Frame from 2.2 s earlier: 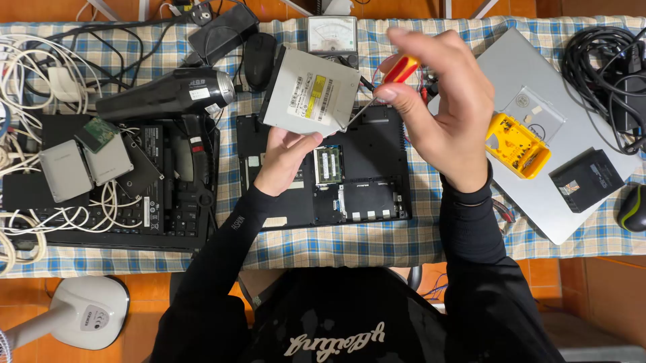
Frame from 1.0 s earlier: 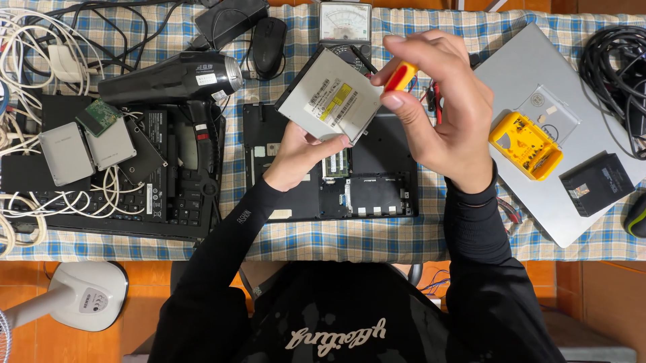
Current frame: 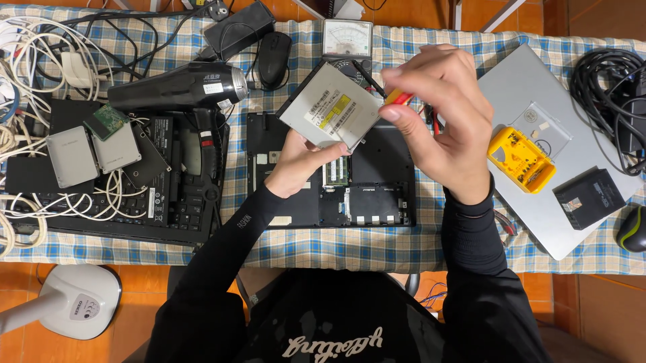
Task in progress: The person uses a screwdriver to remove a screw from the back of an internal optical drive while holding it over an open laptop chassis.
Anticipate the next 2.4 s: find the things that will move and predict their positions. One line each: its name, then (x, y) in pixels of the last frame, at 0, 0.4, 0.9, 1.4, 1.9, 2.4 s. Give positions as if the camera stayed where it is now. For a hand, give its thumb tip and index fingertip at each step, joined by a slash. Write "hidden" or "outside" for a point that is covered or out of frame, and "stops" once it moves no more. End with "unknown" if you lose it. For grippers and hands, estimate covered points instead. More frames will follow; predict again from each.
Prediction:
silver optical drive with yellow label: (331, 108) (332, 109) (332, 104) (329, 100) (323, 89) (321, 110)
red and yellow screwdriver: (388, 105) (388, 113) (393, 115) (393, 113) (380, 96) (371, 111)
left hand: (344, 147)/(344, 125) (343, 147)/(344, 125) (344, 144)/(345, 122) (342, 140)/(340, 109) (341, 131)/(337, 100) (331, 147)/(331, 129)
right hand: (374, 108)/(387, 74) (369, 124)/(386, 87) (371, 126)/(391, 83) (390, 115)/(389, 81) (380, 103)/(371, 81) (367, 117)/(370, 98)

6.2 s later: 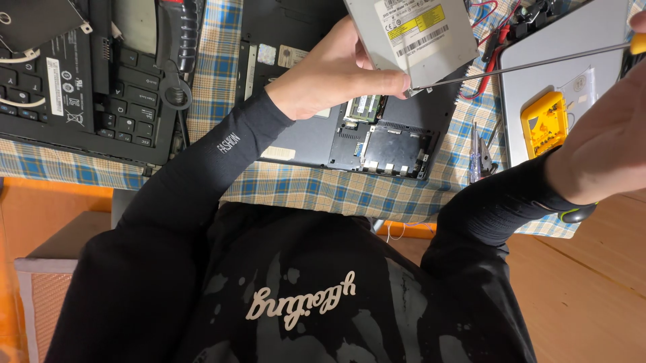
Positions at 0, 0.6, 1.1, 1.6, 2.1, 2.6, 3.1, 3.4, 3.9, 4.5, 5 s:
silver optical drive with yellow label: (412, 32) (414, 22) (411, 15) (411, 14) outside outside outside outside outside outside outside
red and yellow screwdriver: hidden (612, 41) (611, 38) (613, 50) outside outside (641, 63) (643, 72) (640, 87) (635, 73) (617, 74)
left hand: (403, 84)/(416, 32) (406, 78)/(415, 30) (404, 77)/(410, 28) (404, 78)/(410, 30) (404, 57)/(418, 8) (406, 54)/(416, 26) (403, 51)/(419, 17) (409, 54)/(423, 14) (409, 52)/(421, 7) (402, 61)/(413, 21) (400, 66)/(411, 25)

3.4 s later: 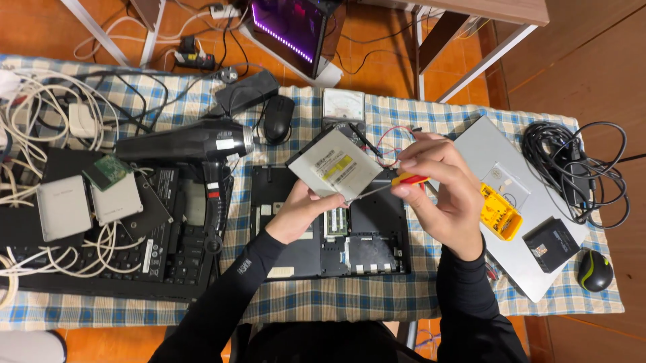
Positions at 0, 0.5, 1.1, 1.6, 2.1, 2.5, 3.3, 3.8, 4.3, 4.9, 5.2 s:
silver optical drive with yellow label: (334, 164) (331, 164) (332, 168) (330, 172) (329, 177) (330, 179) (332, 186) stops
red and yellow screwdriver: (394, 183) (394, 188) (388, 184) (388, 186) (388, 183) (383, 182) (382, 185) (382, 184) (377, 190) (378, 198) (379, 197)
left hand: (340, 199)/(343, 177) (339, 197)/(340, 175) (339, 203)/(340, 182) (338, 206)/(339, 184) (336, 210)/(335, 189) (335, 213)/(337, 193) (336, 220)/(336, 196) stops
right hand: (393, 189)/(404, 165) (394, 195)/(409, 175) (392, 183)/(399, 169) (397, 184)/(407, 161) (400, 180)/(417, 161) (392, 176)/(411, 157) (401, 171)/(418, 154) (398, 176)/(416, 158) (397, 181)/(416, 163) (394, 187)/(413, 170) (395, 187)/(414, 171)

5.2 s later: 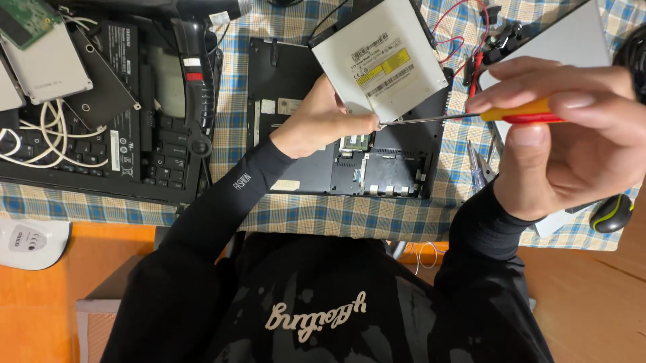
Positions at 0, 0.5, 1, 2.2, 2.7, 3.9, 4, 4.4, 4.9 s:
silver optical drive with yellow label: (380, 61) (377, 58) (378, 58) (376, 48) (377, 45) (368, 34) stops
red and yellow screwdriver: (482, 115) (474, 123) (476, 121) (511, 102) (503, 108) (498, 104) (506, 100) (505, 99) (513, 106)
left hand: (375, 121)/(377, 84) (370, 121)/(373, 81) (372, 122)/(374, 84) (374, 109)/(379, 71) (373, 109)/(380, 81) (361, 82)/(374, 65) (361, 85)/(373, 64) (360, 91)/(368, 63) (359, 89)/(367, 60)
right hand: (528, 107)/(580, 80) (525, 112)/(577, 84) (528, 119)/(581, 92) (533, 106)/(570, 64) (513, 108)/(550, 67) (479, 122)/(527, 68) (493, 111)/(537, 63) (495, 104)/(529, 64) (501, 119)/(542, 70)

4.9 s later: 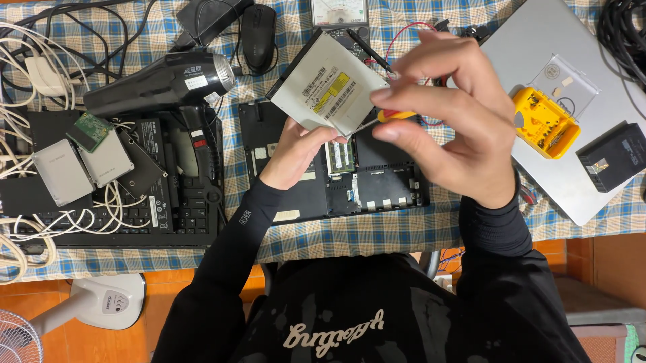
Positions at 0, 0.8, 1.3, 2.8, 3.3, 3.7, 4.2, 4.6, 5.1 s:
silver optical drive with yellow label: (327, 86) (326, 85) (324, 81) (329, 76) (327, 60) (339, 59) (334, 65) (342, 63) (348, 71)
red and yellow screwdriver: (382, 117) (385, 116) (383, 117) (396, 126) (407, 95) (439, 87) (587, 165) (639, 193) (630, 176)
left hand: (332, 130)/(334, 107) (331, 128)/(334, 107) (332, 122)/(340, 106) (333, 117)/(337, 95) (333, 117)/(331, 87) (337, 113)/(342, 85) (312, 92)/(333, 63) (307, 87)/(341, 59) (298, 78)/(337, 47)
right hand: (380, 128)/(388, 89) (380, 126)/(388, 87) (381, 126)/(385, 90) (388, 140)/(391, 104) (418, 87)/(428, 54) (462, 80)/(481, 44) outside outside outside

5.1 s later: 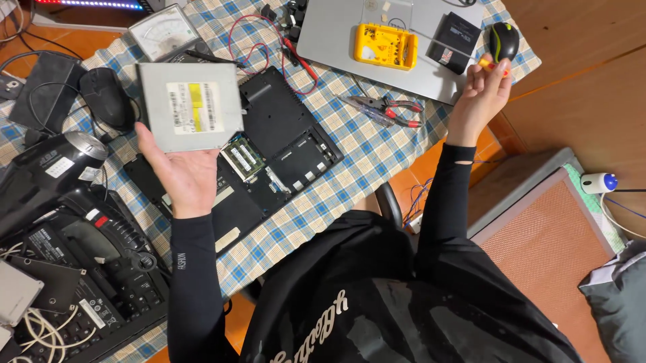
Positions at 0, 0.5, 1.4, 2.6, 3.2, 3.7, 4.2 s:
silver optical drive with yellow label: (190, 106) (239, 126) (238, 125) (236, 126) (214, 121) (203, 115) (193, 120)
red and yellow screwdriver: (474, 59) (469, 43) (470, 38) (470, 36) (470, 24) (483, 178) (336, 189)
left hand: (138, 133)/(171, 94) (180, 130)/(211, 112) (189, 131)/(203, 123) (191, 130)/(203, 125) (161, 131)/(184, 109) (153, 140)/(175, 119) (145, 147)/(165, 124)
right hand: (509, 62)/(499, 59) (511, 36)/(501, 32) (511, 25)/(502, 23) (510, 20)/(510, 14) (521, 14)/(522, 5) (424, 70)/(417, 49) (333, 98)/(324, 79)

